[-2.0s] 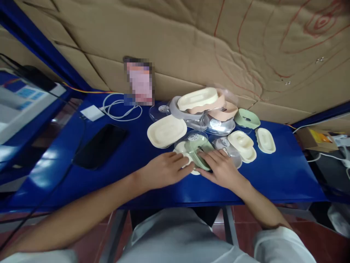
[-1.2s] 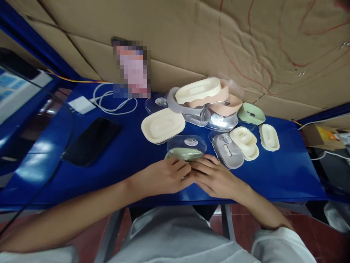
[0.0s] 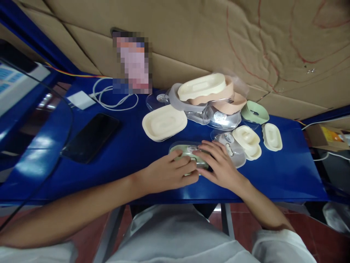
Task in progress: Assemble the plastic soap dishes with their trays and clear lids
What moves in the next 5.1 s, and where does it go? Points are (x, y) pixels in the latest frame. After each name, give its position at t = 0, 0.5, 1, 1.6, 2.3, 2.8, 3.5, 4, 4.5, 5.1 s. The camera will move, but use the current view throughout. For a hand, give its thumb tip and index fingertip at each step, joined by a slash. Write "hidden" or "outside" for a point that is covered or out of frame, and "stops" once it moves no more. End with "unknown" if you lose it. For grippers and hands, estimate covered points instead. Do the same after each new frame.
green soap dish body: (189, 159) (193, 161) (193, 160) (290, 144) (294, 158) stops
small clear lid with sticker: (189, 153) (193, 154) (193, 154) (310, 144) (305, 153) (302, 157) stops
large cream tray: (165, 123) (165, 123) (165, 123) (164, 120) (184, 150) (178, 151) (182, 162) (184, 161) (188, 161) (191, 163)
large grey soap dish body: hidden hidden hidden hidden (164, 125) (167, 123) (183, 128) (179, 128) stops
left hand: (190, 172)/(194, 171) (192, 173)/(198, 151) (190, 170)/(203, 146) (181, 149)/(189, 141) (187, 163)/(193, 161) (171, 135)/(172, 126) (173, 136)/(184, 134) (189, 176)/(185, 166) stops
right hand: (197, 168)/(193, 154) (192, 179)/(193, 147) (190, 173)/(193, 147) (287, 162)/(313, 139) (283, 155)/(293, 146) (183, 170)/(181, 159) (198, 154)/(195, 142) (219, 145)/(224, 138) (216, 152)/(219, 151) (231, 155)/(230, 146)

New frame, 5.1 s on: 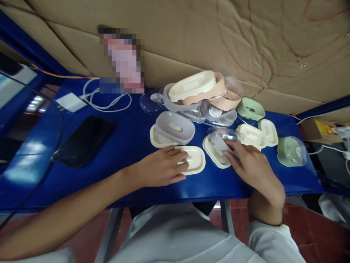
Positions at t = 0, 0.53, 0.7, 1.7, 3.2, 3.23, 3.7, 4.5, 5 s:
large grey soap dish body: (175, 128) (176, 127) (176, 128) (177, 127) (153, 125) (153, 125) (156, 122) (187, 157) (190, 163)
second large cream tray: (159, 137) (159, 137) (159, 137) (152, 133) (172, 138) (173, 138) (165, 138) stops
small grey soap dish body: (223, 145) (237, 133) (241, 135) (263, 162) stops
small cream tray: (215, 153) (215, 153) (215, 153) (222, 178) (235, 175) stops
large clear lid with sticker: hidden (218, 144) (218, 144) (218, 144) (219, 140) (219, 140) (220, 141) (224, 139) (224, 139)
small clear lid with sticker: hidden hidden hidden hidden (207, 133) (207, 133) (207, 133) (222, 139) (222, 139)
left hand: (184, 176)/(183, 168) (177, 148)/(185, 144) (179, 153)/(188, 150) (174, 139)/(178, 135) (176, 147)/(182, 144) (177, 148)/(182, 145) (167, 135)/(168, 123) (185, 175)/(185, 170) (184, 175)/(184, 176)
right hand: (227, 152)/(226, 143) (232, 145)/(234, 134) (226, 144)/(228, 130) (220, 196)/(221, 185) (209, 146)/(206, 135) (210, 145)/(206, 135) (213, 143)/(206, 136) (197, 177)/(193, 159) (203, 178)/(196, 169)

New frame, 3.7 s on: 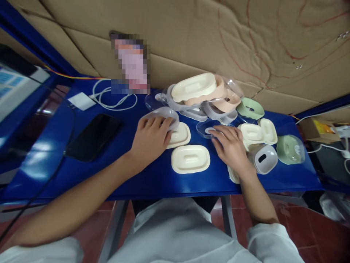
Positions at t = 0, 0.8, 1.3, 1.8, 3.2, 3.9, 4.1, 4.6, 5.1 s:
large cream tray: (191, 159) (191, 159) (194, 157) (192, 150) stops
large grey soap dish body: (160, 120) (190, 153) (192, 158) (191, 152) (191, 152) (190, 152) (190, 152) (191, 151) (189, 149)
large clear lid with sticker: (221, 137) (225, 135) (225, 135) (225, 135) (200, 148) (197, 146) (197, 146) (193, 146) (191, 147)
small clear lid with sticker: (209, 130) (223, 135) stops
left hand: (170, 131)/(172, 121) (188, 170)/(188, 165) (188, 169)/(187, 170) (184, 163)/(188, 163) (188, 160)/(194, 153) (170, 162)/(170, 147) (179, 167)/(182, 150) (181, 165)/(183, 154) (178, 161)/(181, 157)
right hand: (214, 140)/(208, 133) (200, 171)/(196, 154) (205, 172)/(198, 164) (202, 165)/(196, 155) (220, 149)/(214, 162) (215, 143)/(217, 156) (214, 144)/(218, 156) (209, 152)/(211, 150) (200, 161)/(190, 149)

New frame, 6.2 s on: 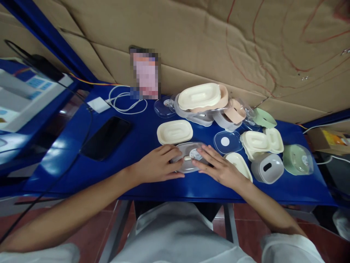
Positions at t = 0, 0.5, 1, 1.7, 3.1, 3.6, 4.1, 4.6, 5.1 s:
large cream tray: (188, 159) (183, 169) (135, 162) (138, 157) stops
large grey soap dish body: (190, 158) (186, 169) (138, 159) stops
small grey soap dish body: (267, 167) (267, 167) (267, 167) (267, 167) (196, 178) (194, 177) (192, 173) (191, 164) (189, 168)
small cream tray: (238, 167) (238, 167) (238, 167) (240, 172) (196, 178) (194, 177) (192, 172) (191, 163) (189, 169)
large clear lid with sticker: (192, 156) (188, 166) (140, 155) (139, 152) stops
small clear lid with sticker: (227, 141) (227, 141) (217, 144) (192, 157) (191, 147) (191, 147) (204, 142) (200, 139) (202, 140)
left hand: (184, 174)/(181, 164) (181, 181)/(178, 174) (139, 175)/(137, 167) (191, 172)/(196, 157) (182, 190)/(187, 185) (183, 191)/(184, 187) (181, 187)/(184, 182) (182, 177)/(184, 172) (173, 182)/(176, 181)
right hand: (202, 170)/(193, 163) (211, 169)/(203, 156) (215, 158)/(211, 155) (239, 179)/(241, 169) (203, 203)/(197, 191) (217, 173)/(207, 163) (206, 157)/(206, 142) (205, 155)/(203, 138) (211, 162)/(208, 144)

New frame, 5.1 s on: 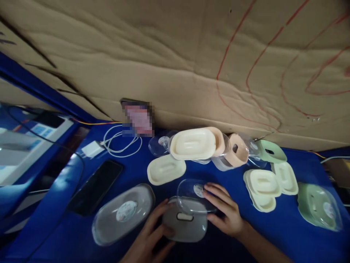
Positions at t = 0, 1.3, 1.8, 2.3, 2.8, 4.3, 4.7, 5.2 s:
small grey soap dish body: (185, 218) (185, 233) (187, 233) (184, 232) (182, 235) (157, 232) (161, 214) (163, 211)
small cream tray: (185, 217) (185, 220) (186, 221) (182, 221) hidden hidden hidden (164, 211)
small clear lid with sticker: (197, 195) (187, 223) (188, 224) (186, 225) (183, 229) (159, 226) (163, 209) (164, 205)
peach soap dish body: (235, 150) (235, 150) (235, 150) (235, 150) (235, 150) (235, 150) (234, 149) (222, 191)
lavender-grey soap dish body: (224, 161) (224, 161) (224, 161) (224, 161) (224, 161) (224, 161) (224, 161) (213, 228)
left hand: (166, 237)/(169, 238) (173, 235)/(175, 213) (174, 236)/(178, 215) (173, 234)/(174, 213) (173, 239)/(176, 219) (150, 237)/(154, 230) (158, 224)/(171, 216) (177, 244)/(188, 249)
right hand: (208, 220)/(204, 196) (197, 234)/(189, 224) (198, 233)/(189, 230) (198, 236)/(187, 236) (198, 240)/(184, 240) (175, 234)/(162, 215) (237, 165)/(238, 152) (215, 223)/(213, 214)

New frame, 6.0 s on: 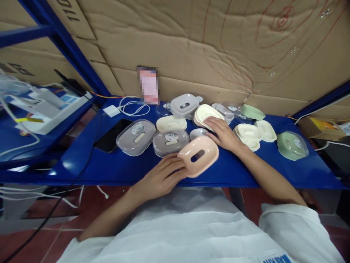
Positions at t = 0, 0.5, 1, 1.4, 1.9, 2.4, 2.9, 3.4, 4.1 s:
peach soap dish body: (198, 156) (188, 172) (186, 166) (199, 165) (191, 166) (191, 165) (189, 167) stops
cream tray with scalloped rim: (208, 115) (218, 157) (190, 173) (198, 167) (191, 166) (190, 164) (188, 166) stops
clear lid with round sticker: hidden hidden hidden hidden hidden (216, 103) (223, 106) (193, 169) (192, 165)
left hand: (181, 174)/(189, 174) (176, 193)/(177, 185) (168, 186)/(173, 175) (178, 175)/(191, 172) (183, 180)/(186, 177) (181, 184)/(188, 176) (179, 181)/(184, 174) (180, 180)/(184, 159) (180, 182)/(182, 157)
right hand: (207, 135)/(202, 122) (232, 175)/(231, 164) (199, 186)/(190, 184) (209, 182)/(210, 170) (204, 183)/(195, 175) (210, 104)/(210, 93) (225, 110)/(223, 107) (201, 191)/(196, 171) (189, 183)/(188, 158)

